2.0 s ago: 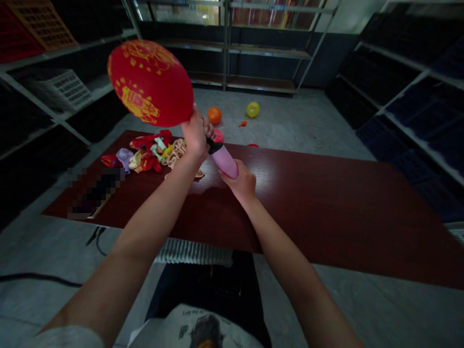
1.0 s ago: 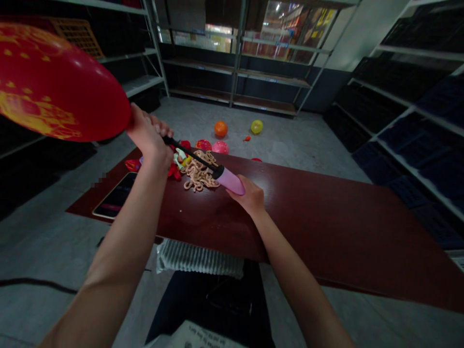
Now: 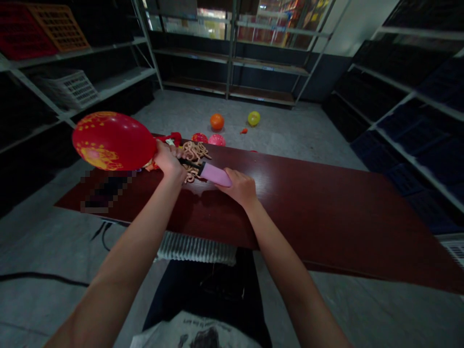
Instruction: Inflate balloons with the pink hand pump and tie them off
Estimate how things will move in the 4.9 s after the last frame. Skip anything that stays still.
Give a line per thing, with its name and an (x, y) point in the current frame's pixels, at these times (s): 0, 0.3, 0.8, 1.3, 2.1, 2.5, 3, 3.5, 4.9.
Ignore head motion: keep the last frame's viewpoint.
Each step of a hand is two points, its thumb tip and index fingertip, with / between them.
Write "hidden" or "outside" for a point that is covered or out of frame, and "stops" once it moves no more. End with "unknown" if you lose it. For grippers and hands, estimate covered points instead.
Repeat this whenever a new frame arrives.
red balloon with gold print: (102, 123) (66, 138) (70, 62) (106, 103) (137, 139) (142, 144) (146, 151) (130, 141) (127, 142)
pink hand pump: (214, 174) (210, 176) (223, 164) (231, 163) (248, 173) (257, 177) (227, 163) (225, 163) (216, 161)
right hand: (216, 183)/(223, 171) (217, 185)/(223, 172) (226, 177)/(232, 165) (233, 174)/(239, 163) (260, 182)/(265, 171) (269, 186)/(274, 176) (237, 172)/(240, 161) (235, 171)/(241, 160) (225, 171)/(231, 160)

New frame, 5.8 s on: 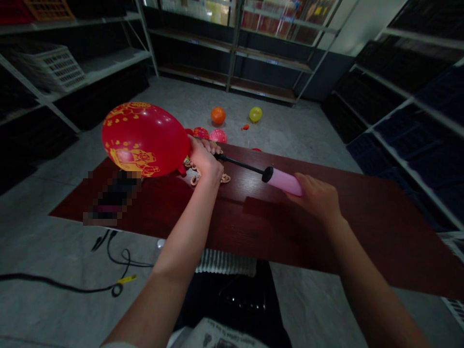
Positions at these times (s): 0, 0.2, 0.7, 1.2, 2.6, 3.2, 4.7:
red balloon with gold print: (146, 140) (145, 141) (149, 142) (140, 139) hidden (109, 151) (116, 152)
pink hand pump: (279, 180) (268, 175) (241, 166) (261, 173) (239, 166) (264, 163) (264, 165)
right hand: (288, 188)/(293, 177) (276, 185)/(281, 174) (247, 178)/(253, 166) (270, 181)/(275, 169) (246, 175)/(251, 161) (272, 169)/(275, 155) (270, 171)/(277, 159)

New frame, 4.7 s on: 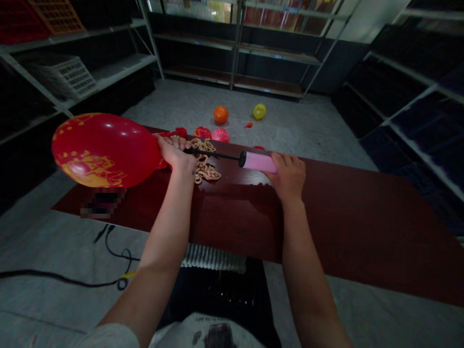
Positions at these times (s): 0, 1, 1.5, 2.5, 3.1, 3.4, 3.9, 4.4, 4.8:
red balloon with gold print: (106, 151) (117, 135) (109, 150) hidden (115, 147) (106, 144) (119, 130) (124, 139) (105, 140)
pink hand pump: (254, 161) (237, 163) (260, 161) (235, 164) (256, 159) (262, 160) (240, 165) (237, 164) (258, 163)
left hand: (155, 133)/(169, 145) (179, 131)/(189, 147) (156, 132)/(169, 144) unknown
right hand: (264, 167)/(271, 155) (244, 170)/(252, 158) (272, 167)/(279, 155) (239, 172)/(247, 163) (271, 166)/(275, 155) (277, 163)/(280, 154) (249, 171)/(254, 165) (247, 169)/(253, 160) (270, 169)/(275, 159)

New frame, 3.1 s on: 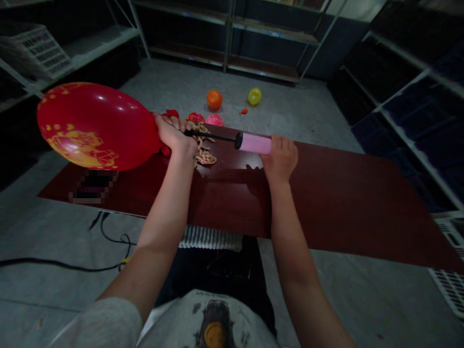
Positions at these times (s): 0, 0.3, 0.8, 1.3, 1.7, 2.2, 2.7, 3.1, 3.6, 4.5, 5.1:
red balloon with gold print: (98, 127) (87, 123) (100, 106) (108, 117) (85, 117) (95, 119) (109, 117) (96, 114) (95, 126) (94, 108) (85, 121)
pink hand pump: (251, 142) (257, 142) (235, 148) (232, 147) (253, 146) (249, 146) (233, 149) (236, 147) (258, 144) (233, 148) (249, 147)
left hand: (151, 111)/(166, 125) (147, 110)/(159, 123) (169, 114)/(188, 127) (170, 113)/(184, 128) (152, 110)/(165, 124) (147, 112)/(162, 124) (171, 118)/(190, 130) (163, 117)/(181, 128) (150, 110)/(162, 122) (172, 119)/(188, 128) (153, 114)/(170, 125)
right hand: (266, 150)/(270, 138) (272, 146)/(276, 137) (244, 155)/(249, 149) (242, 153)/(248, 144) (265, 152)/(270, 143) (259, 152)/(266, 144) (242, 157)/(247, 149) (248, 153)/(252, 144) (269, 149)/(275, 141) (242, 155)/(247, 148) (261, 154)/(265, 144)

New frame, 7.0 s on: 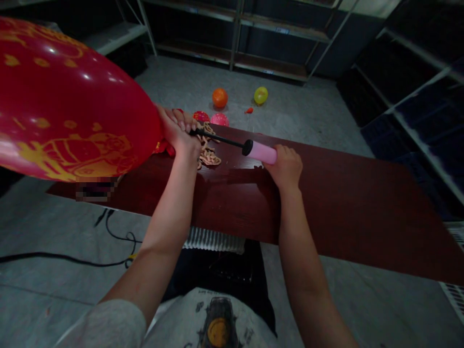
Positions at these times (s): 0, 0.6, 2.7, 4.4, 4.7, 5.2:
red balloon with gold print: (74, 102) (116, 108) (102, 118) (102, 125) (84, 124) (104, 107)
pink hand pump: (259, 151) (237, 153) (254, 150) (259, 150) (266, 150) (242, 153)
left hand: (145, 104)/(173, 119) (186, 114)/(200, 129) (172, 111)/(184, 127) (175, 115)/(185, 128) (167, 114)/(175, 128) (183, 116)/(200, 132)
right hand: (268, 159)/(273, 151) (242, 163)/(250, 156) (266, 156)/(269, 149) (272, 155)/(275, 148) (278, 155)/(282, 146) (252, 162)/(257, 156)

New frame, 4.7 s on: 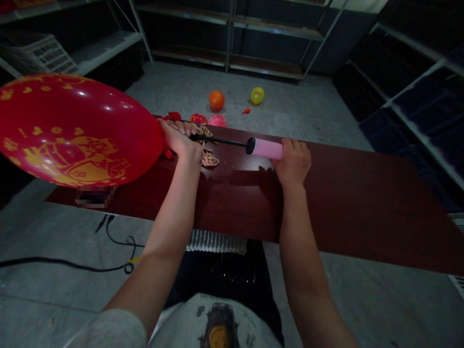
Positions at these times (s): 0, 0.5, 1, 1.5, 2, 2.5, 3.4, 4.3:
red balloon with gold print: (80, 130) (99, 112) (106, 123) (81, 132) (94, 124) (100, 120) (82, 136) (113, 127)
pink hand pump: (263, 148) (239, 152) (239, 150) (263, 148) (246, 150) (236, 149) (260, 147) (235, 151)
left hand: (163, 117)/(172, 130) (179, 118)/(196, 134) (177, 118)/(193, 134) (162, 120)/(172, 133) (174, 119)/(190, 135) (178, 119)/(194, 134) (162, 115)/(177, 133) (185, 124)/(192, 136)
right hand: (276, 152)/(279, 144) (251, 161)/(255, 155) (251, 156)/(253, 147) (276, 152)/(280, 143) (258, 157)/(260, 148) (249, 156)/(251, 147) (274, 152)/(276, 143) (248, 157)/(250, 149)

